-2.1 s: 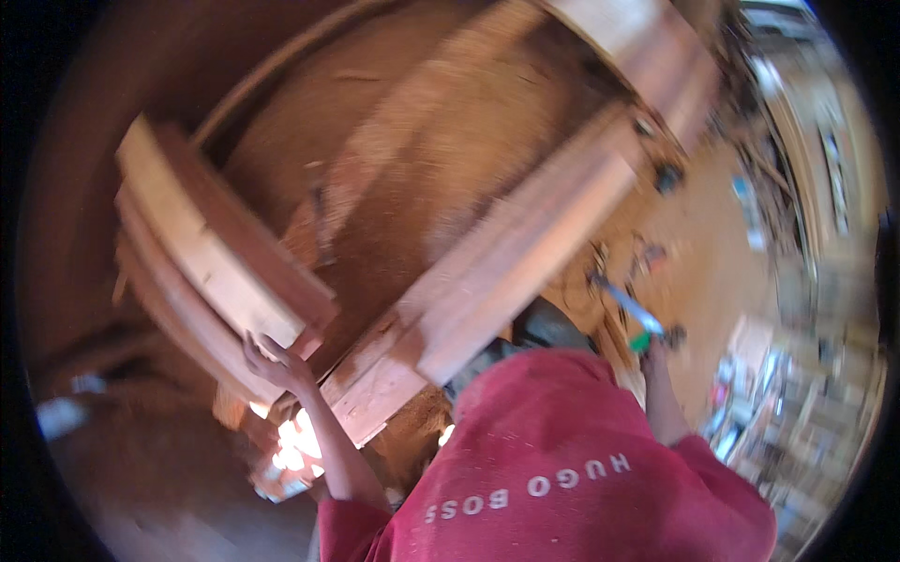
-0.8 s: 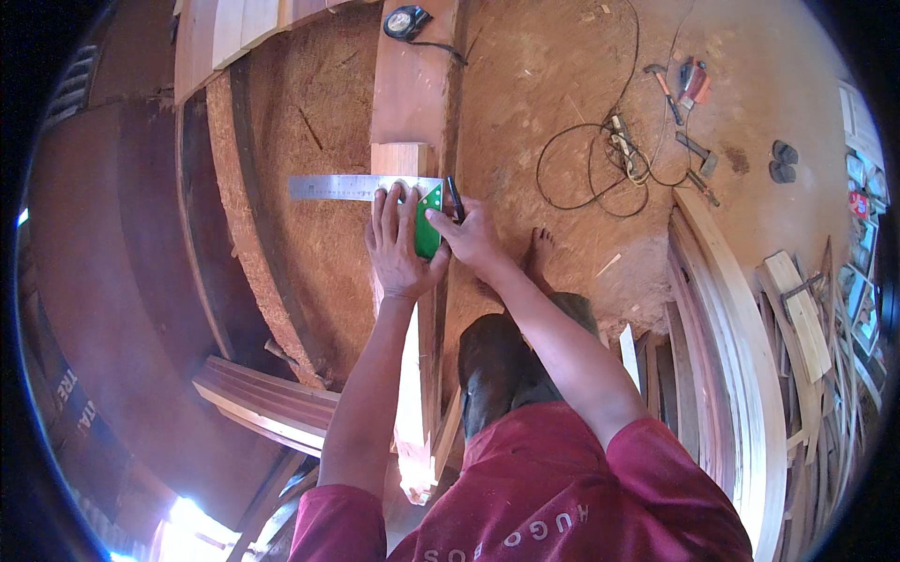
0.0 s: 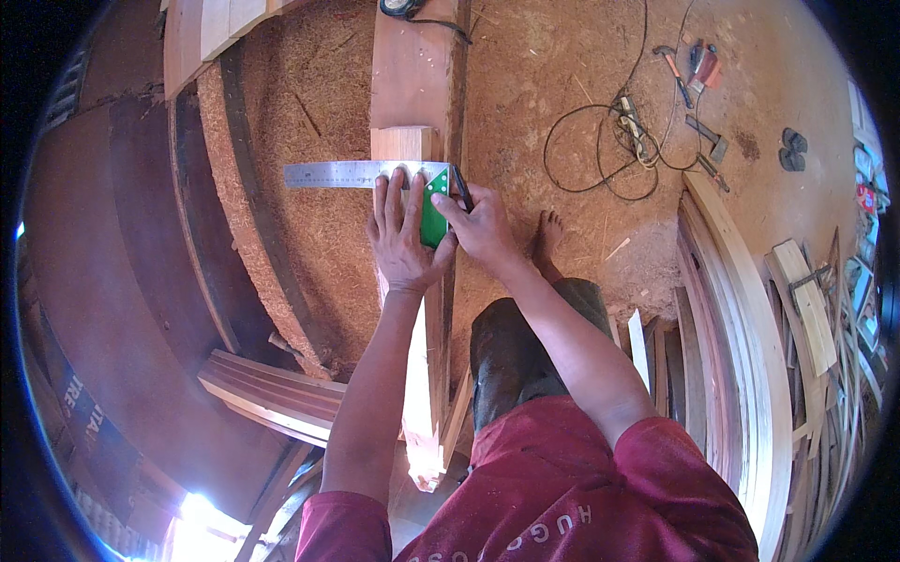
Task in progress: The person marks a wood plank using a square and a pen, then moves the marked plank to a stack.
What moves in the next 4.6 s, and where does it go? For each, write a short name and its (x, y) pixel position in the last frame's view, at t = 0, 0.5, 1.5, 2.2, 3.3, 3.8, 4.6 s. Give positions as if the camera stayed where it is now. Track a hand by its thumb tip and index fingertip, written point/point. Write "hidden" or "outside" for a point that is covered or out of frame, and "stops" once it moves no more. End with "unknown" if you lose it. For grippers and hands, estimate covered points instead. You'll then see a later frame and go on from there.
steel try square with green handle: (394, 176) (391, 177) (392, 172) (392, 151) (388, 148) (397, 148) (344, 383)
black pen: (463, 188) (518, 141) (471, 151) (577, 199) (406, 109) (472, 114) (418, 312)
left hand: (453, 228)/(417, 176) (454, 229)/(417, 176) (462, 227)/(425, 174) (458, 206)/(424, 151) (466, 208)/(427, 149) (471, 208)/(429, 151) (356, 409)/(363, 397)
right hand: (435, 196)/(439, 202) (490, 146)/(487, 148) (447, 160)/(462, 158) (563, 200)/(566, 192) (389, 115)/(397, 110) (448, 126)/(461, 122) (418, 327)/(415, 318)

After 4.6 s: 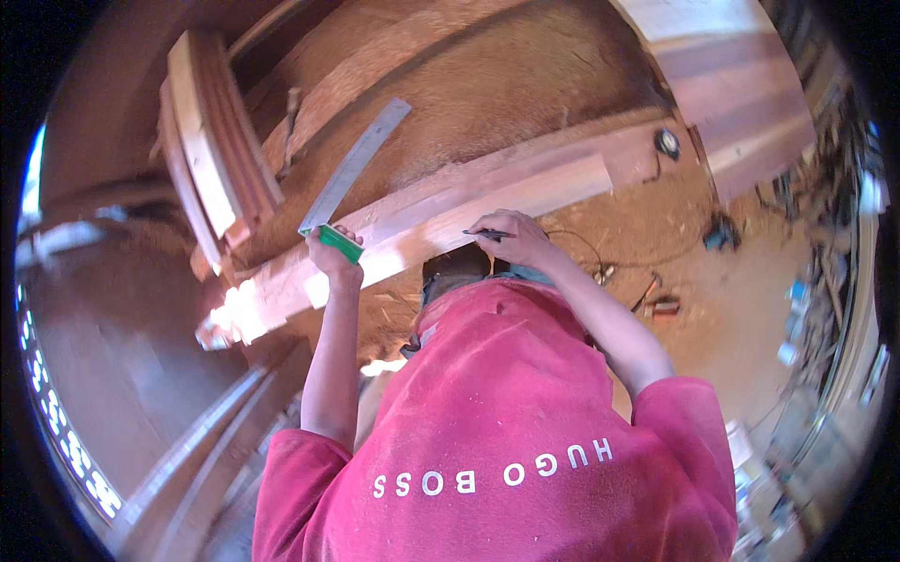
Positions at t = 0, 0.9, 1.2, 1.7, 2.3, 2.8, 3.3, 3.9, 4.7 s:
steel try square with green handle: (333, 197) (362, 256) (363, 254) (349, 263) stops
black pen: (488, 233) (467, 212) (472, 204) (357, 209) (329, 241) (320, 246) (320, 275) (304, 247) (289, 241)
left hand: (314, 226)/(330, 224) (377, 287)/(386, 285) (376, 271)/(387, 280) (364, 273)/(376, 281) stops
right hand: (478, 240)/(475, 232) (476, 217)/(463, 207) (478, 210)/(470, 200) (370, 227)/(385, 221) (322, 252)/(337, 245) (313, 257)/(327, 250) (318, 286)/(325, 276) (304, 260)/(309, 249) (286, 252)/(295, 246)

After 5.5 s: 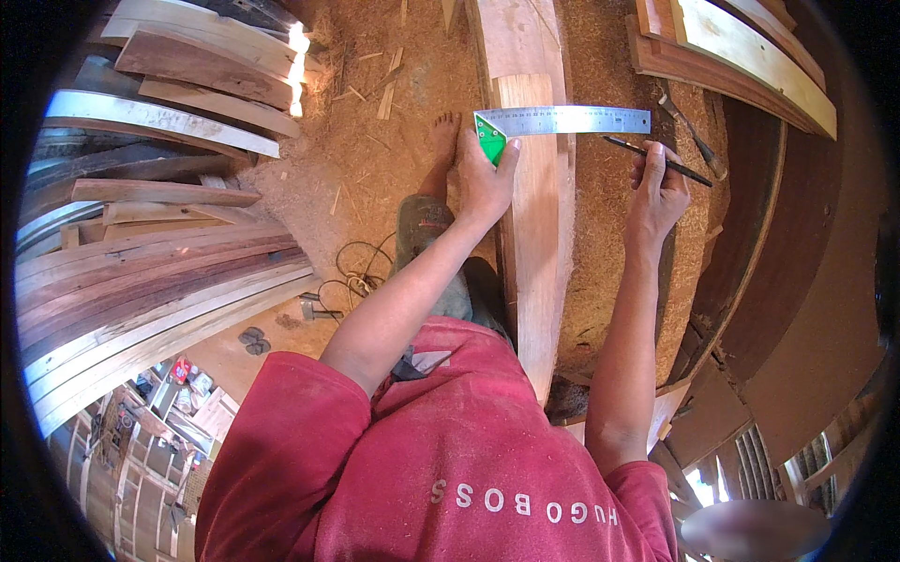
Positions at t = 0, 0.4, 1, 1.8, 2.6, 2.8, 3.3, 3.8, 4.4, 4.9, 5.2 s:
steel try square with green handle: (534, 122) (532, 122) (526, 124) (502, 129) (396, 38) (451, 33) outside (573, 269) (528, 376) (529, 385) (528, 387)
black pen: (657, 160) (652, 154) (551, 92) (520, 86) (541, 406) (526, 396) (525, 405) (515, 423) (499, 426) (513, 418) (510, 417)
pale wooden plank with mortise slot: (536, 232) (536, 232) (536, 232) (536, 232) (536, 232) (513, 265) (499, 281) (487, 277) stops
left hand: (514, 142)/(489, 134) (514, 143)/(490, 130) (514, 145)/(490, 126) (516, 146)/(489, 125) (464, 55)/(434, 47) (492, 67)/(464, 47) (500, 17)/(480, 9) (566, 281)/(578, 269) (536, 370)/(552, 354) (530, 376)/(552, 365) (526, 378)/(552, 368)
right hand: (654, 147)/(642, 144) (646, 139)/(635, 138) (537, 83)/(538, 92) (505, 84)/(514, 91) (540, 391)/(545, 393) (522, 388)/(517, 385) (527, 393)/(518, 388) (518, 414)/(515, 412) (512, 415)/(511, 404) (521, 415)/(522, 403) (516, 403)/(520, 404)

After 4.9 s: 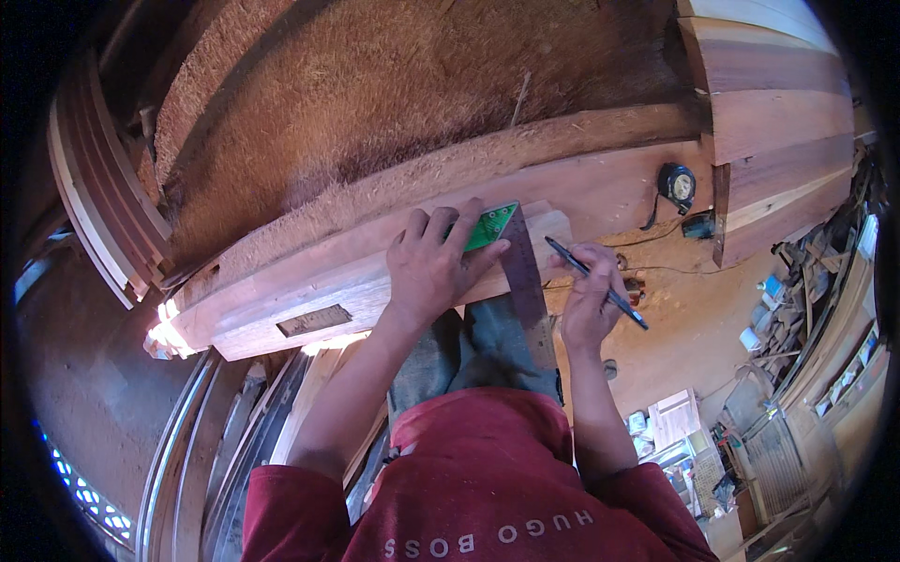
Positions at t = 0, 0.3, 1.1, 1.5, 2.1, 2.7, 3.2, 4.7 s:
steel try square with green handle: (516, 249) (522, 249) (522, 247) (522, 248) (522, 249) (472, 206) (240, 353) (258, 336)
black pen: (596, 282) (588, 291) (580, 289) (577, 289) (585, 333) (632, 246) (258, 307) (242, 283)
left hand: (499, 246)/(475, 202) (503, 251)/(483, 199) (505, 250)/(487, 200) (506, 247)/(487, 201) (505, 245)/(486, 202) (455, 220)/(419, 206) (281, 354)/(258, 332) (260, 291)/(236, 301)
right hand: (596, 263)/(577, 250) (562, 270)/(570, 259) (556, 268)/(565, 260) (553, 269)/(562, 261) (561, 314)/(571, 308) (588, 216)/(570, 202) (264, 332)/(265, 313) (249, 307)/(257, 295)

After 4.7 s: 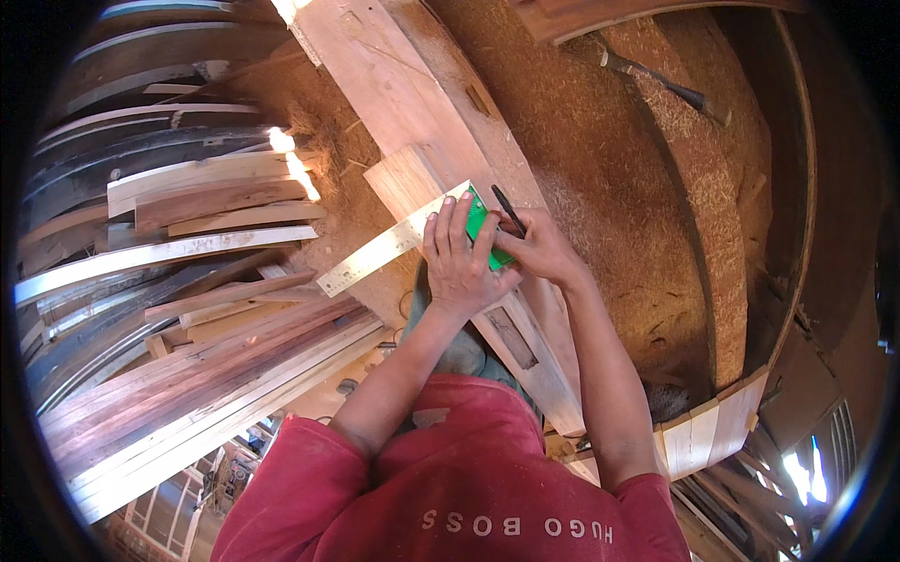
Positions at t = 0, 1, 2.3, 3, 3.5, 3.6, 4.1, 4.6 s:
steel try square with green handle: (425, 225) (420, 226) (406, 236) (424, 227) (594, 293) (652, 347) (564, 455) (511, 413)
black pen: (509, 212) (508, 211) (426, 203) (508, 125) hidden hidden hidden hidden
pale wooden plank with mortise slot: (478, 298) (478, 298) (478, 298) (478, 298) (500, 292) (500, 285) (512, 331) (419, 81)
left hand: (515, 258)/(494, 215) (519, 258)/(492, 214) (518, 260)/(494, 213) (523, 262)/(504, 210) (502, 382)/(540, 364) (495, 358)/(541, 345) (470, 379)/(509, 336) (370, 141)/(392, 89)
right hand: (489, 238)/(488, 225) (491, 238)/(494, 238) (420, 211)/(425, 208) (501, 154)/(509, 145) (617, 351)/(614, 349) (638, 400)/(636, 398) (525, 468)/(520, 463) (473, 420)/(467, 414)

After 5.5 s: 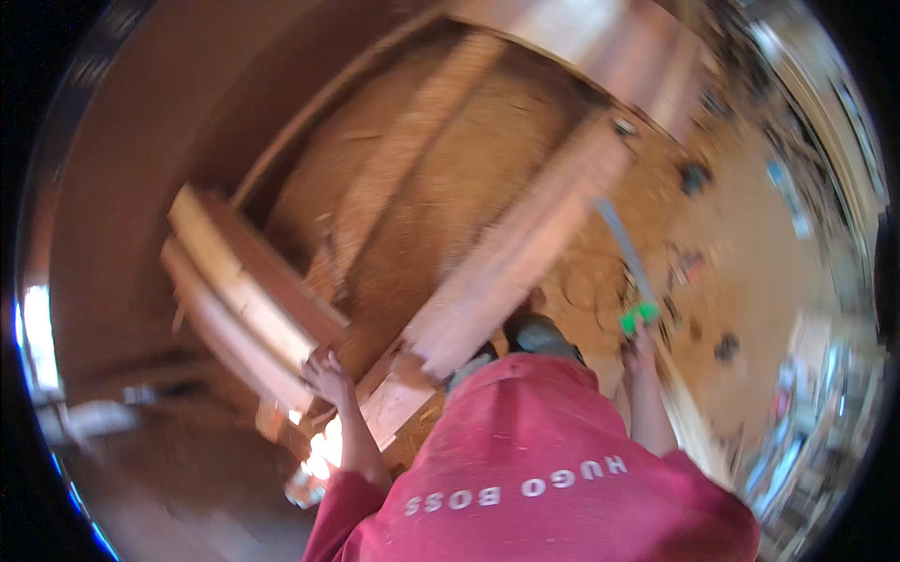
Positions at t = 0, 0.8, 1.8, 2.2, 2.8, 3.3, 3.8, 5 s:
steel try square with green handle: (633, 274) (563, 199) (575, 198) (575, 197) (576, 198) (572, 196) (565, 193) (575, 195)
black pen: hidden (579, 238) (594, 233) (593, 232) (594, 232) (624, 188) (603, 185) (655, 251)
pale wooden plank with mortise slot: (246, 288) (313, 248) stops
left hand: (335, 351)/(314, 352) (571, 255)/(583, 210) (581, 244)/(581, 207) unknown
right hand: (639, 319)/(637, 318) (569, 234)/(566, 239) (585, 223)/(579, 225) (584, 223)/(577, 225) (586, 223)/(579, 226) (624, 183)/(618, 188) (598, 183)/(597, 183) (651, 245)/(650, 246)

